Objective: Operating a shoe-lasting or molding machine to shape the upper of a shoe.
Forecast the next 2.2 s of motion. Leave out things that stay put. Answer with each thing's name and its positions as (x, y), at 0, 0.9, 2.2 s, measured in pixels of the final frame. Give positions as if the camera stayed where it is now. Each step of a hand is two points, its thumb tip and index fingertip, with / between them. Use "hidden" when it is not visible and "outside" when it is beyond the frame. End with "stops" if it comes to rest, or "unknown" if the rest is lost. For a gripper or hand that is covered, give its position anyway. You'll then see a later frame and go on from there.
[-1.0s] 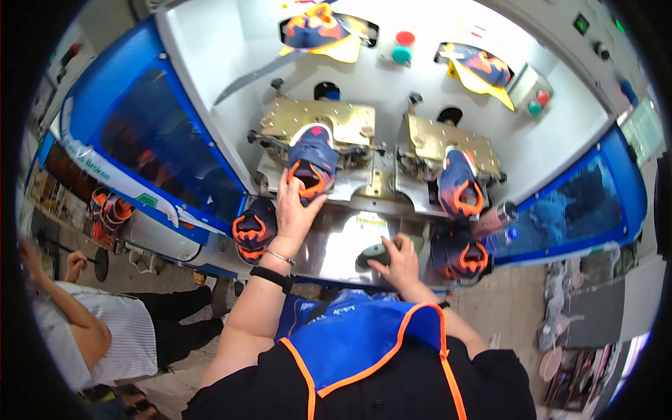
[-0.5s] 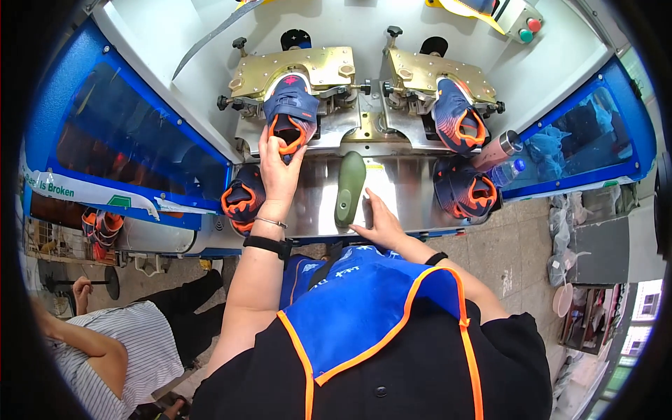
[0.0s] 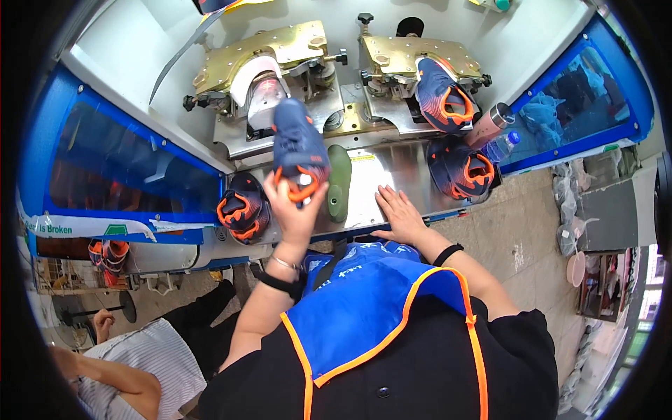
navy and orange sneaker: (299, 150) (478, 169) (434, 172)
left hand: (323, 186)/(297, 184) (470, 195)/(461, 173) (433, 175)/(429, 171)
right hand: (374, 230)/(378, 195) (502, 183)/(498, 175) (465, 162)/(441, 168)

